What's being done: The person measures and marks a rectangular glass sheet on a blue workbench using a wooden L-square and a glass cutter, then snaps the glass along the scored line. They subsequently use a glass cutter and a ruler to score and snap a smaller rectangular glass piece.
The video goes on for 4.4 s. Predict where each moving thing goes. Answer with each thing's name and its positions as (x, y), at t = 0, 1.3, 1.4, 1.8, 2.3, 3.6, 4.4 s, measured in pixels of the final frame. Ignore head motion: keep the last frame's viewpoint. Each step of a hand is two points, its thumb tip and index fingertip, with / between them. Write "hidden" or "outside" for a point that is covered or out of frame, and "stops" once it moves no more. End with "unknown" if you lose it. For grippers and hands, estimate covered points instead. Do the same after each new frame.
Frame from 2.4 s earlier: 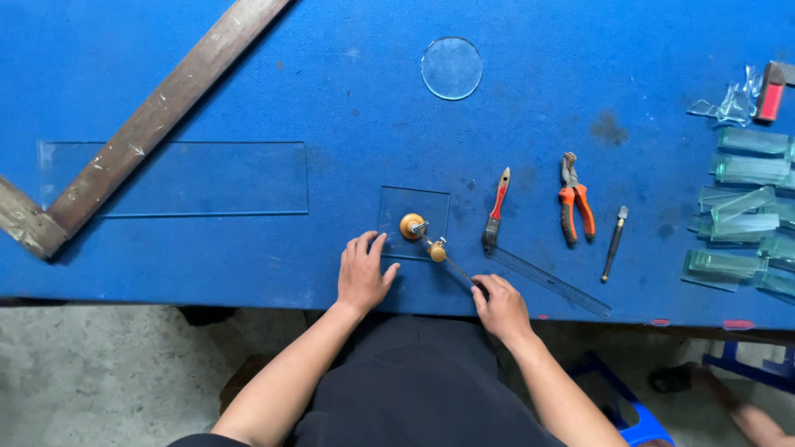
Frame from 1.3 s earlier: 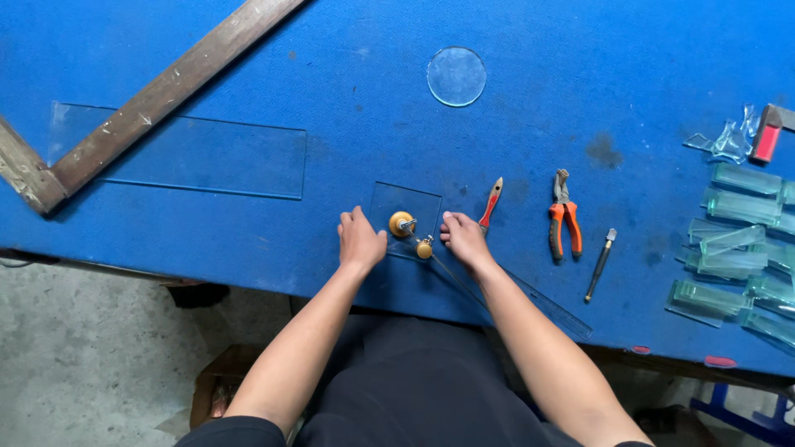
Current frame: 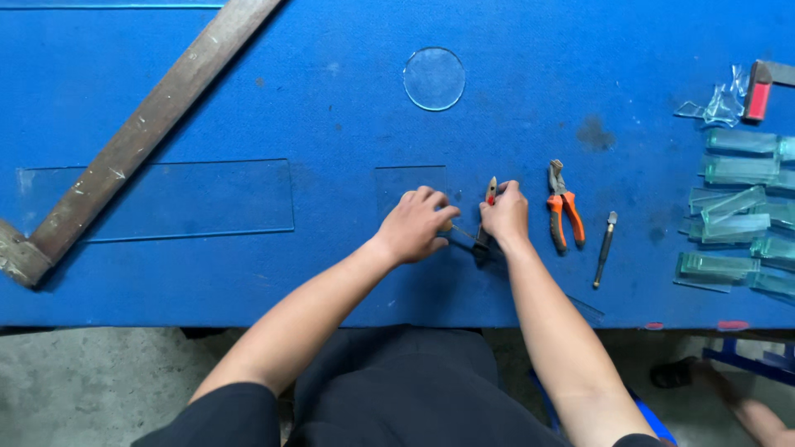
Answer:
circle glass cutter with yellow suction cup and metal rod: (457, 231) (484, 246) (485, 242) (489, 228) (487, 186) (403, 158) (359, 186)
red-handled paintbrush: (486, 221) (446, 266) (443, 261) (444, 251) (450, 233) (434, 189) (407, 171)
left hand: (444, 244)/(453, 215) (467, 241)/(480, 227) (468, 237)/(483, 223) (476, 229)/(486, 211) (478, 192)/(476, 183) (400, 141)/(395, 145) (348, 182)/(338, 200)
right hand: (482, 205)/(499, 190) (429, 284)/(431, 272) (427, 278)/(428, 268) (426, 263)/(430, 254) (434, 248)/(438, 238) (436, 202)/(432, 198) (411, 176)/(404, 178)

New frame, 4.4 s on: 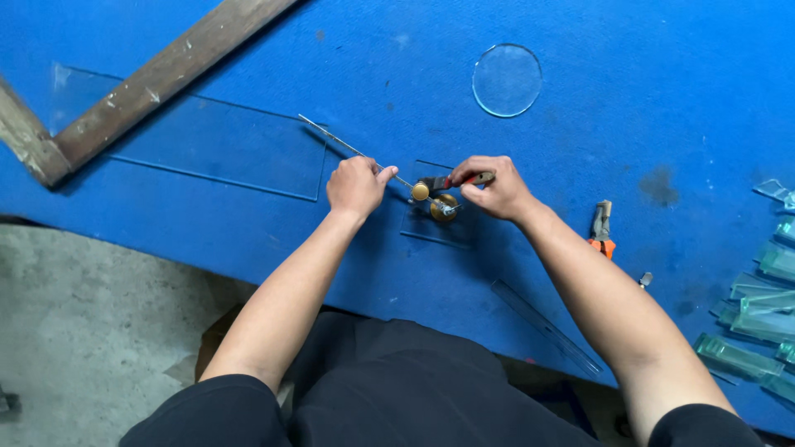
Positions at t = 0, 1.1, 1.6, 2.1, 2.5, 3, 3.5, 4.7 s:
circle glass cutter with yellow suction cup and metal rod: (404, 181) (413, 254) (466, 261) (533, 225) (504, 218) (500, 213) (500, 213) (497, 220)
red-handled paintbrush: (460, 181) (420, 212) (434, 217) (457, 226) (475, 234) (585, 201) (559, 175) (559, 175)
left hand: (392, 171)/(377, 186) (409, 258)/(396, 265) (470, 266)/(456, 271) (461, 280)/(454, 280) (455, 214)/(458, 196) (424, 207)/(428, 181) (407, 250)/(414, 170) (446, 221)/(449, 202)
right hand: (461, 185)/(454, 185) (418, 222)/(414, 221) (432, 243)/(433, 241) (468, 253)/(474, 248) (476, 271)/(477, 266) (574, 229)/(569, 221) (527, 229)/(529, 213) (515, 230)/(517, 219)

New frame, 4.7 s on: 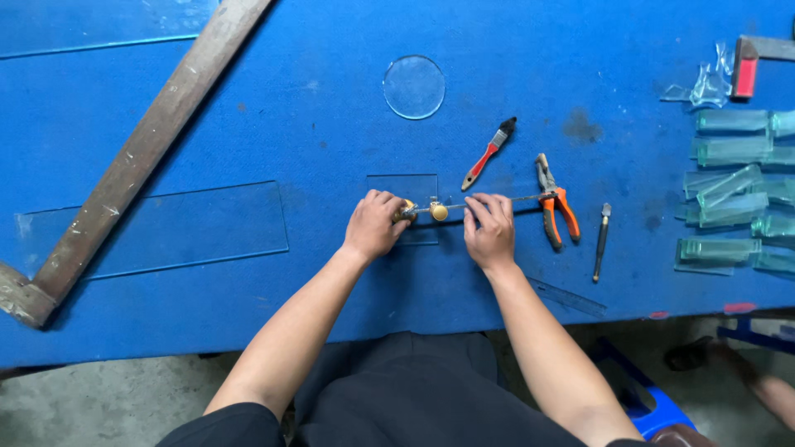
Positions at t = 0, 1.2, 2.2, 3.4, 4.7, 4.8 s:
circle glass cutter with yellow suction cup and metal rod: (450, 207) (452, 207) (462, 201) (474, 200) (484, 200) (490, 195)
orange-handled pliers: (553, 199) (553, 199) (553, 199) (553, 199) (595, 185) (614, 181)
left hand: (407, 225)/(403, 208) (389, 238)/(372, 199) (447, 215)/(443, 210) (496, 195)/(471, 150) stops
right hand: (468, 210)/(466, 200) (469, 223)/(471, 201) (504, 199)/(504, 202) (474, 197)/(473, 202) (563, 191)/(568, 180) (576, 180)/(592, 169)

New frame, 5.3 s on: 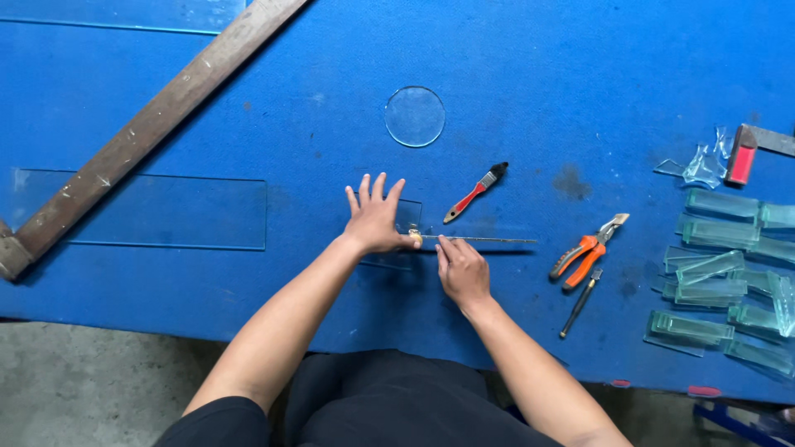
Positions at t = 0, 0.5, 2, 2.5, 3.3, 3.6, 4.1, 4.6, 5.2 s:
circle glass cutter with yellow suction cup and metal rod: (430, 236) (428, 236) (404, 193) (372, 191) (354, 226) (352, 232) (341, 232) (343, 233) (347, 252)
left hand: (417, 249)/(402, 181) (418, 249)/(391, 170) (403, 214)/(373, 142) (382, 209)/(347, 135) (353, 223)/(313, 155) (350, 234)/(311, 164) (349, 234)/(316, 162) (348, 240)/(321, 163) (352, 259)/(320, 186)
right hand: (436, 246)/(437, 237) (439, 245)/(436, 237) (421, 199)/(404, 185) (387, 193)/(367, 181) (356, 206)/(345, 217) (348, 206)/(338, 213) (296, 282)/(298, 280) (291, 282)/(298, 285) (299, 319)/(309, 288)

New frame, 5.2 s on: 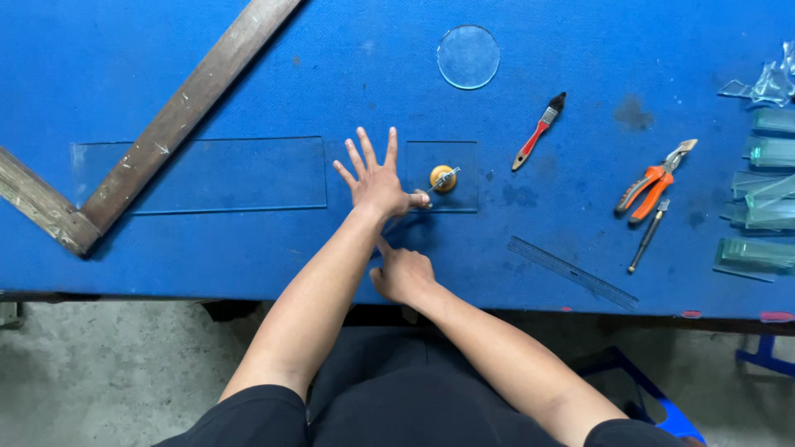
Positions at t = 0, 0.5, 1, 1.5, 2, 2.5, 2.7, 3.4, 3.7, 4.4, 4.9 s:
circle glass cutter with yellow suction cup and metal rod: (420, 199) (425, 205) (429, 205) (448, 200) (471, 189) (477, 163) (476, 154) (464, 136) (451, 126) (430, 122) (414, 125)
small square glass piece: (442, 176) (433, 166) (432, 165) (432, 162) (437, 159) (435, 153) (438, 151) (435, 156) (434, 160) (432, 163) (428, 163)
red-handled paintbrush: (540, 129) (540, 129) (540, 129) (540, 129) (540, 129) (540, 129) (542, 124) (539, 78) (546, 104) stops
left hand: (428, 203)/(391, 131) (436, 199)/(394, 143) (441, 200)/(390, 142) (461, 190)/(395, 140) (475, 177)/(400, 134) (478, 158)/(399, 125) (477, 153)/(399, 121) (467, 137)/(392, 114) (455, 131)/(383, 113) (438, 126)/(372, 119) (425, 125)/(364, 123)
right hand: (376, 270)/(379, 242) (407, 286)/(408, 249) (418, 283)/(418, 251) (472, 264)/(460, 248) (514, 227)/(508, 218) (531, 170)/(529, 169) (531, 149)/(527, 148) (510, 105)/(503, 101) (481, 83)/(471, 75) (433, 76)/(418, 71) (408, 82)/(389, 80)

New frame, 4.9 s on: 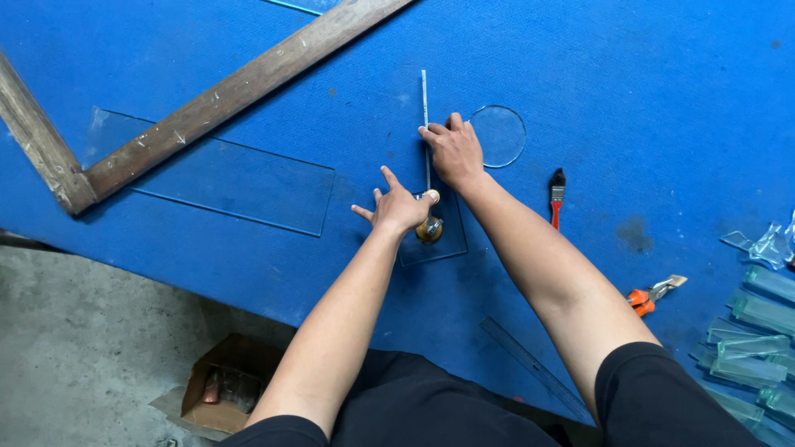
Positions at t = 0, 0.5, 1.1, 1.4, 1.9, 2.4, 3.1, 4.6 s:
circle glass cutter with yellow suction cup and metal rod: (429, 184) (429, 183) (461, 195) (478, 218) (478, 235) (483, 266) stops
small square glass piece: (430, 226) (430, 226) (430, 226) (431, 226) (433, 228) (440, 256) (436, 271) (436, 271)
left hand: (437, 193)/(381, 170) (439, 194)/(384, 167) (401, 212)/(393, 192) (430, 246)/(427, 213) (433, 235)/(431, 222) (440, 261)/(439, 252) (415, 281)/(421, 228) (413, 294)/(400, 226)
right hand: (435, 139)/(418, 131) (431, 144)/(414, 139) (500, 168)/(490, 164) (527, 216)/(516, 208) (517, 252)/(518, 240) (501, 283)/(505, 272) (440, 259)/(448, 246) (468, 272)/(466, 265)

